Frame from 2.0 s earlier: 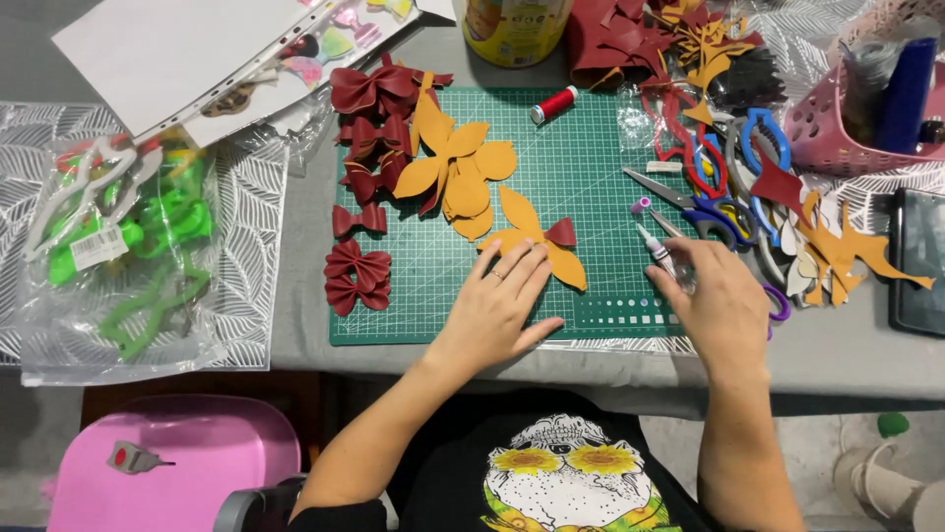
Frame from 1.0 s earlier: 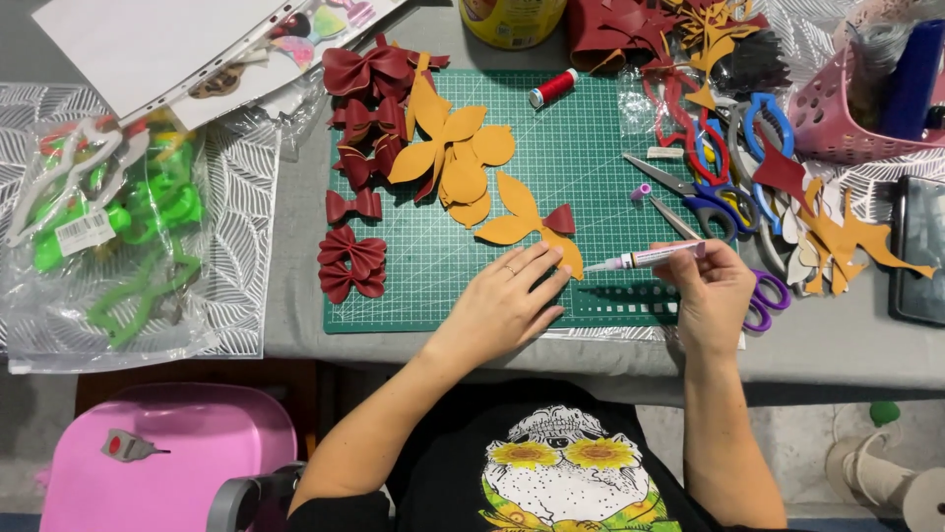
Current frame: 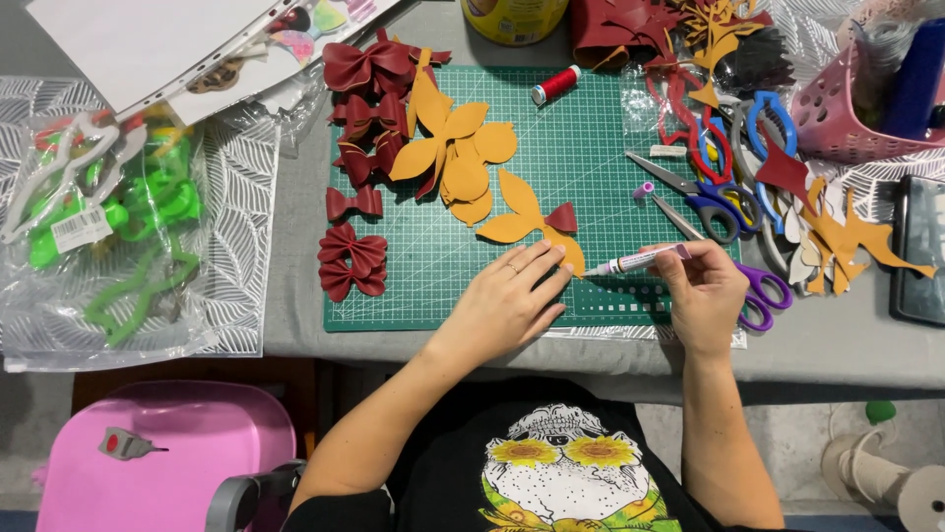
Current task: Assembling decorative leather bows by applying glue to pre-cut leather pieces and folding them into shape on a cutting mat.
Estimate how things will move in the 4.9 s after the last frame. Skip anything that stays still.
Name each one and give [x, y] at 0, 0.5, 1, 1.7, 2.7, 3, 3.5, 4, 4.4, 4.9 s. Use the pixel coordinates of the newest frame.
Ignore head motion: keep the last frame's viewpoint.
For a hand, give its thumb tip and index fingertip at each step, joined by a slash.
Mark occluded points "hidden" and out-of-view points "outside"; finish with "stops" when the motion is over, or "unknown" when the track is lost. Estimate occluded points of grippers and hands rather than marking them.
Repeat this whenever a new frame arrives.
white and pink glue tube: [642, 260] [646, 259] [654, 256] [669, 251] stops
yellow and maroon four-petal leather bow piece: [540, 229] [540, 229] [540, 230] [541, 239] [545, 253] stops
left hand: [566, 307]/[570, 269] [566, 306]/[571, 269] [556, 272]/[567, 257] [543, 266]/[547, 279] [558, 289]/[554, 275] [561, 304]/[558, 276] [564, 306]/[556, 278] [575, 313]/[558, 275] [583, 325]/[562, 270] [587, 330]/[561, 268]
right hand: [654, 249]/[659, 255] [657, 249]/[665, 257] [683, 246]/[688, 251] [658, 278]/[672, 265] [571, 264]/[579, 265] [570, 265]/[577, 264] [569, 267]/[577, 265] [570, 268]/[577, 267] [574, 262]/[579, 261] [587, 272]/[594, 277]

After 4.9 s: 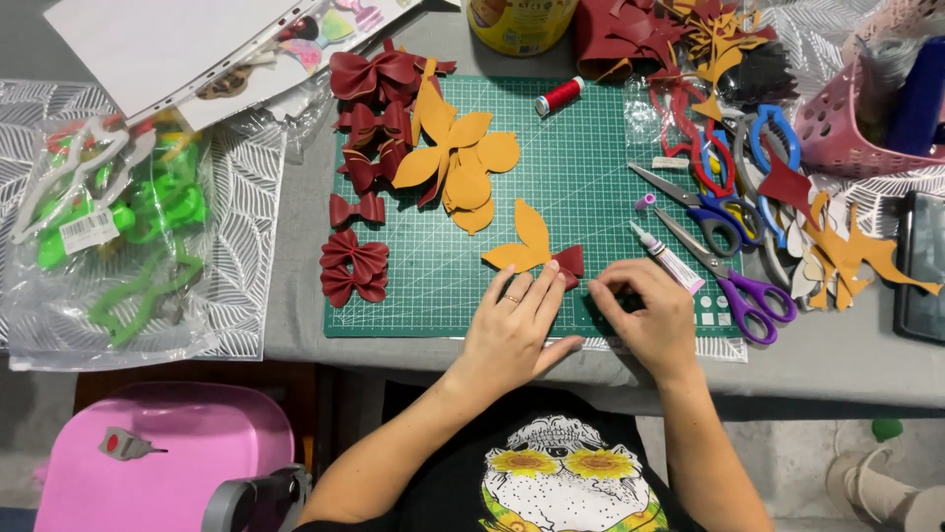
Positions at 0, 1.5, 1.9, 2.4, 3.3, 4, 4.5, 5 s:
yellow and maroon four-petal leather bow piece: [548, 262] [550, 263] [550, 263] [550, 264] [553, 265] [549, 267] [568, 269] [570, 260]
left hand: [588, 340]/[564, 277] [583, 336]/[565, 278] [582, 335]/[564, 277] [583, 335]/[566, 281] [572, 339]/[560, 266] [523, 303]/[514, 250] [571, 355]/[579, 310] [550, 292]/[567, 256]
right hand: [590, 281]/[596, 287] [575, 311]/[594, 321] [575, 311]/[591, 314] [574, 311]/[590, 314] [559, 299]/[563, 279] [557, 295]/[562, 279] [604, 269]/[587, 264] [610, 276]/[586, 259]

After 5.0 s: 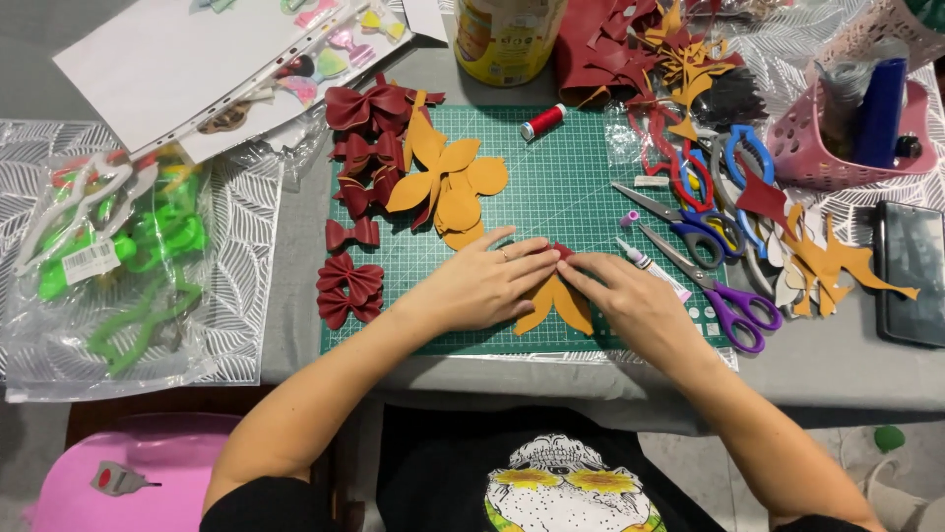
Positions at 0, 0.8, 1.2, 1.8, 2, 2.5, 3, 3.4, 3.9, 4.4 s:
yellow and maroon four-petal leather bow piece: [557, 272] [554, 270] [555, 258] stops
left hand: [538, 303]/[553, 268] [537, 304]/[557, 263] [533, 294]/[557, 251] [544, 300]/[562, 256] [538, 308]/[567, 272] [548, 320]/[589, 297] stops
right hand: [596, 286]/[572, 270] [580, 326]/[575, 304] [575, 302]/[573, 289] [655, 282]/[671, 268] [666, 278]/[677, 266] [686, 280]/[685, 271] [669, 269]/[671, 272] [665, 273]/[670, 276] [665, 276]/[672, 278] [709, 262]/[708, 266]

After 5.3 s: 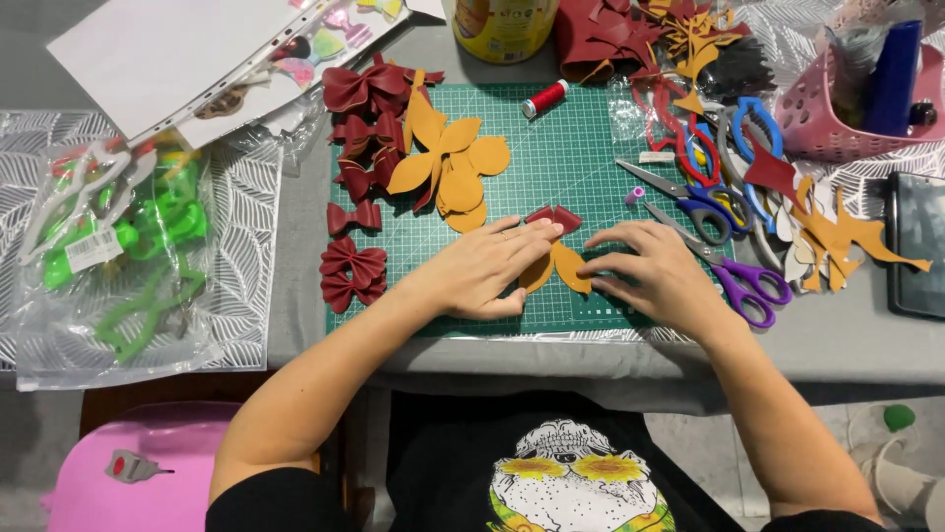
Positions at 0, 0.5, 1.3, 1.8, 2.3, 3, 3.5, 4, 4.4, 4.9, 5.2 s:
left hand: [524, 298]/[551, 250] [523, 293]/[563, 252] [526, 299]/[565, 267] [528, 300]/[573, 265] [528, 300]/[571, 267] [529, 301]/[573, 266] [529, 302]/[572, 268] [527, 303]/[570, 267] [527, 305]/[558, 253] stops
right hand: [591, 278]/[585, 272] [581, 261]/[588, 256] [574, 255]/[583, 257] [573, 254]/[581, 256] [572, 254]/[581, 257] [570, 253]/[577, 250] [571, 250]/[568, 249] [580, 268]/[568, 256] stops

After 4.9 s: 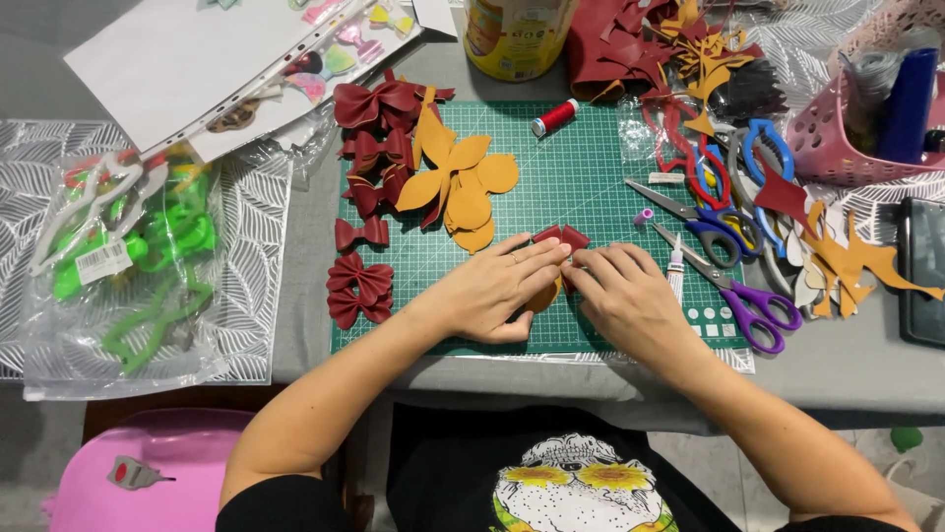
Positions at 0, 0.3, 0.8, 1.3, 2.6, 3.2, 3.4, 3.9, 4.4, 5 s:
left hand: [531, 321]/[560, 274] [531, 320]/[559, 275] [532, 320]/[558, 276] [531, 320]/[557, 276] [531, 320]/[557, 276] [532, 320]/[557, 276] [534, 317]/[558, 274] [563, 320]/[574, 262] [546, 295]/[563, 261] [555, 294]/[577, 256]
right hand: [590, 286]/[572, 272] [588, 284]/[572, 272] [589, 282]/[573, 273] [588, 283]/[575, 275] [589, 284]/[574, 275] [569, 291]/[568, 273] [568, 292]/[568, 271] [596, 273]/[587, 266] [605, 268]/[588, 258] [644, 266]/[631, 248]

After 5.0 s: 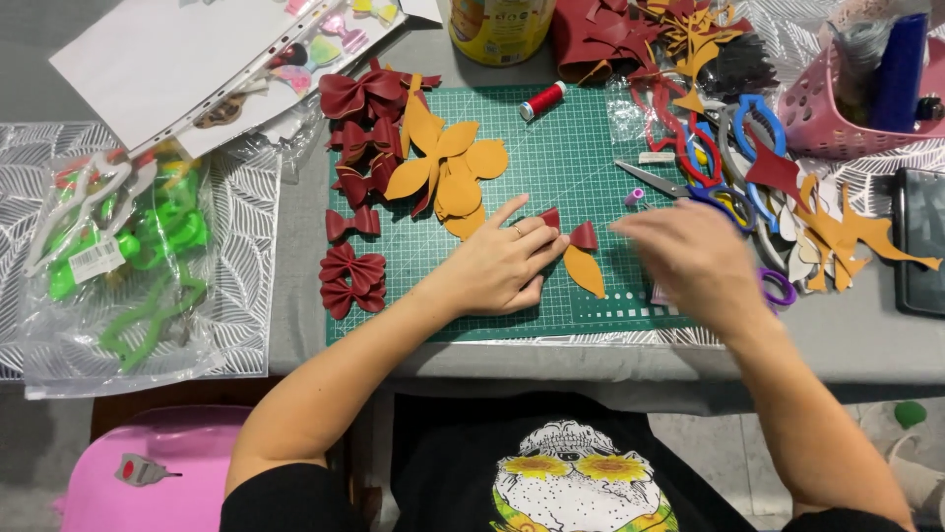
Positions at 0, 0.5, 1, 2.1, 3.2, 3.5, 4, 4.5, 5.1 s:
white and pink glue tube: hidden [665, 265] [694, 260] [661, 272] [687, 256] [681, 263] [670, 266] hidden hidden
left hand: [545, 279]/[566, 239] [548, 280]/[567, 237] [548, 280]/[567, 235] [541, 280]/[562, 240] [545, 281]/[566, 237] [545, 280]/[565, 237] [543, 280]/[563, 240] [580, 273]/[565, 242] [578, 288]/[565, 237]
right hand: [632, 247]/[619, 230] [662, 287]/[647, 272] [716, 264]/[720, 251] [680, 262]/[680, 262] [720, 252]/[732, 238] [707, 271]/[709, 264] [646, 284]/[621, 285] [638, 279]/[612, 281] [596, 264]/[595, 257]

